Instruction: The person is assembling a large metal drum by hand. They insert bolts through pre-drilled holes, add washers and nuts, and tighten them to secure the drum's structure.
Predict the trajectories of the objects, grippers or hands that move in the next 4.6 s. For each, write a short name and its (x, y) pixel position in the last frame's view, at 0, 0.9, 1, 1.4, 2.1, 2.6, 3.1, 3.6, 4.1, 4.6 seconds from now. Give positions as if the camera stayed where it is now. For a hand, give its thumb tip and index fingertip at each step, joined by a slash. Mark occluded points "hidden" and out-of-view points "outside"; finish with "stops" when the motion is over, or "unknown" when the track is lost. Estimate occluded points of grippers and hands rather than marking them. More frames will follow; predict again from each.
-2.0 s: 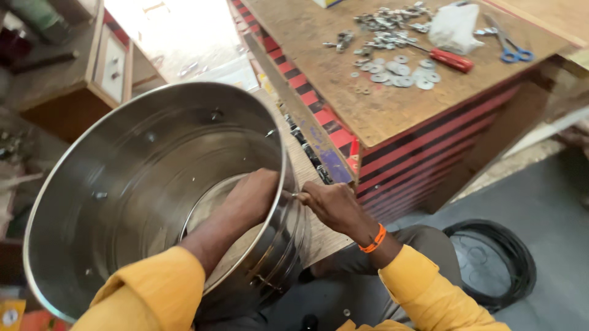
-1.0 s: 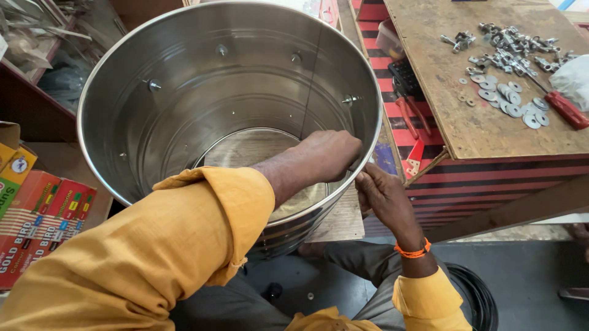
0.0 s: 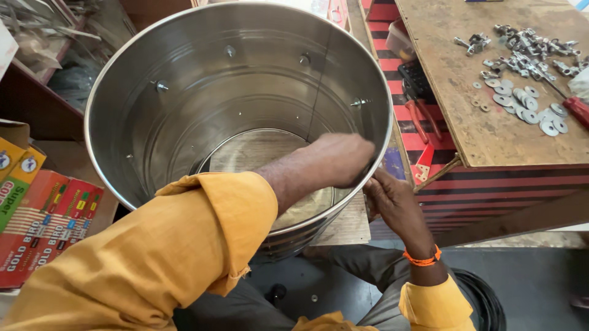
large steel drum shell: (239, 129) (240, 129) (240, 129) (240, 129) (239, 130) (241, 129) (238, 130) (240, 128) (237, 127) (262, 125)
metal lug bolt: hidden hidden hidden hidden hidden (366, 180) (364, 182) (364, 181) (358, 166) (335, 96)
left hand: (367, 178)/(357, 168) (364, 178)/(357, 164) (365, 181)/(356, 167) (363, 178)/(354, 165) (357, 174)/(355, 164) (354, 172)/(356, 163) (351, 171)/(353, 163) (357, 172)/(354, 164) (355, 166)/(353, 158) (215, 185)/(215, 163)
right hand: (366, 179)/(358, 177) (365, 178)/(359, 178) (365, 178)/(360, 180) (365, 178)/(359, 178) (369, 176)/(361, 191) (372, 185)/(372, 174) (366, 182)/(371, 174) (362, 181)/(373, 181) (358, 186)/(370, 171) (352, 259)/(353, 251)

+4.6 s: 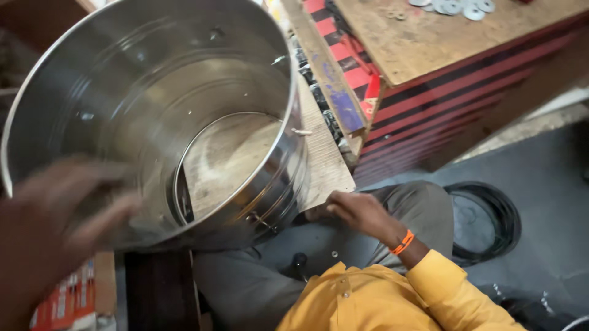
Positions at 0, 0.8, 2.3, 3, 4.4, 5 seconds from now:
large steel drum shell: (161, 124) (183, 135) (157, 132) stops
left hand: (139, 198)/(133, 178) (247, 202)/(222, 194) (278, 252)/(279, 246) (281, 254)/(282, 246) (278, 266)/(278, 258) (280, 267)/(281, 260)
right hand: (328, 208)/(328, 200) (324, 196)/(314, 171) outside outside (391, 3)/outside (384, 10)/(383, 1)

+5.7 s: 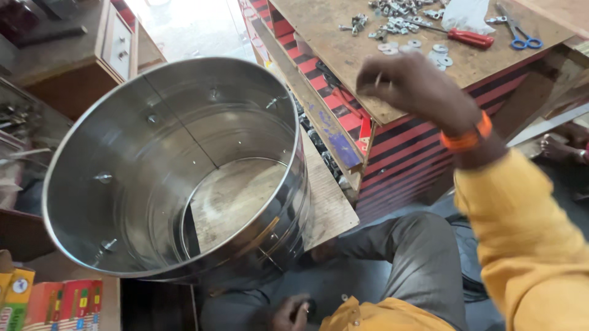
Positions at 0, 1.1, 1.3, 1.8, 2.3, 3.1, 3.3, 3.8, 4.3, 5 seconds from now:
metal lug bolt: (378, 81) (344, 221) (346, 221) (343, 235) (334, 258) (335, 262) (334, 259) (353, 247) (367, 237) (419, 212)
left hand: (304, 301)/(304, 293) (311, 270)/(314, 268) (315, 265)/(318, 263) (322, 269)/(324, 269) (327, 268)/(330, 269) (322, 266)/(325, 267) (321, 263)/(324, 262) (341, 251)/(343, 247) (369, 239)/(365, 229) (381, 97)/(378, 90)
right hand: (365, 99)/(364, 93) (354, 213)/(331, 212) (351, 218)/(332, 212) (344, 242)/(335, 232) (339, 262)/(335, 255) (348, 269)/(340, 262) (347, 266)/(344, 260) (360, 248)/(357, 243) (378, 237)/(367, 230) (429, 218)/(424, 210)

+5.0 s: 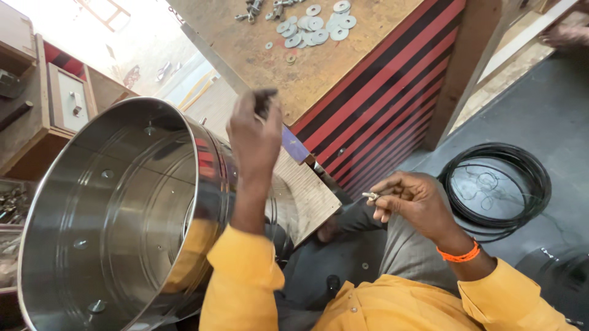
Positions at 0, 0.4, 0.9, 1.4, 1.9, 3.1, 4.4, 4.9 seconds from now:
metal lug bolt: (370, 196) (376, 195) (375, 192) (377, 194) (378, 192) (289, 214) (278, 209) (310, 212)
large flat steel washer: hidden hidden hidden hidden (311, 32) (178, 149) (187, 148) (253, 204)
left hand: (277, 102)/(273, 95) (263, 52)/(258, 38) (277, 48)/(277, 36) (342, 36)/(328, 24) (313, 29)/(309, 22) (175, 155)/(168, 141) (184, 153)/(187, 149) (234, 218)/(238, 204)
right hand: (381, 199)/(375, 192) (387, 199)/(381, 193) (388, 195)/(382, 188) (389, 198)/(383, 191) (390, 195)/(384, 188) (300, 214)/(292, 207) (289, 209)/(282, 202) (319, 212)/(313, 206)

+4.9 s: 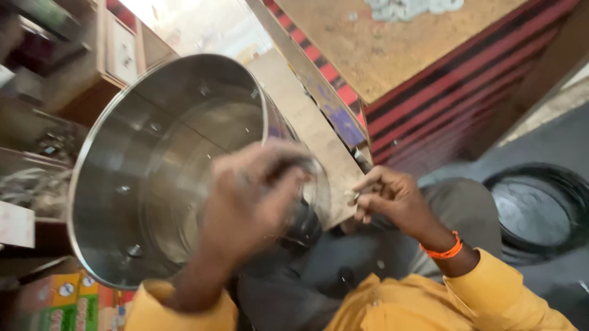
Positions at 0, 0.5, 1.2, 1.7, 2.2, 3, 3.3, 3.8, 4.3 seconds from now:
large steel drum shell: (189, 173) (189, 173) (189, 173) (189, 173) (189, 173) (167, 167) (169, 168) (180, 179) (186, 165)
metal lug bolt: (352, 195) (377, 213) (374, 237) (372, 227) (364, 209) (354, 187) (340, 177) (302, 175) (301, 173)
large flat steel washer: (307, 172) (339, 227) (336, 245) (337, 239) (329, 254) (215, 242) (157, 235) hidden hidden
left hand: (299, 181)/(306, 167) (329, 231)/(340, 230) (326, 244)/(332, 244) (330, 244)/(330, 245) (324, 252)/(327, 251) (223, 203)/(213, 203) (148, 239)/(143, 243) (218, 160)/(215, 155) (283, 165)/(282, 159)
right hand: (363, 197)/(358, 189) (371, 213)/(362, 213) (345, 253)/(341, 233) (348, 235)/(350, 231) unknown

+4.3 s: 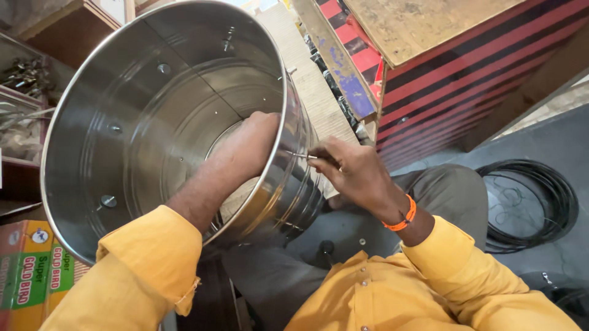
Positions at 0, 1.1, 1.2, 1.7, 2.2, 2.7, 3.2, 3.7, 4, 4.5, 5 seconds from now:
large steel drum shell: (179, 136) (170, 137) (166, 137) (166, 136) (171, 141) (189, 141) (196, 138) (201, 127) (198, 124) (192, 130) (171, 148)
left hand: (286, 146)/(285, 140) (291, 154)/(290, 139) (289, 153)/(286, 140) (290, 161)/(293, 144) (289, 161)/(294, 143) (291, 158)/(293, 145) (289, 158)/(288, 145) (287, 156)/(288, 147) (287, 157)/(287, 149) (284, 153)/(281, 149) (285, 160)/(289, 154)
right hand: (310, 165)/(315, 152) (305, 161)/(310, 150) (303, 163)/(309, 150) (313, 168)/(311, 150) (307, 170)/(310, 155) (362, 123)/(364, 111) (396, 85)/(396, 74) outside outside outside unknown

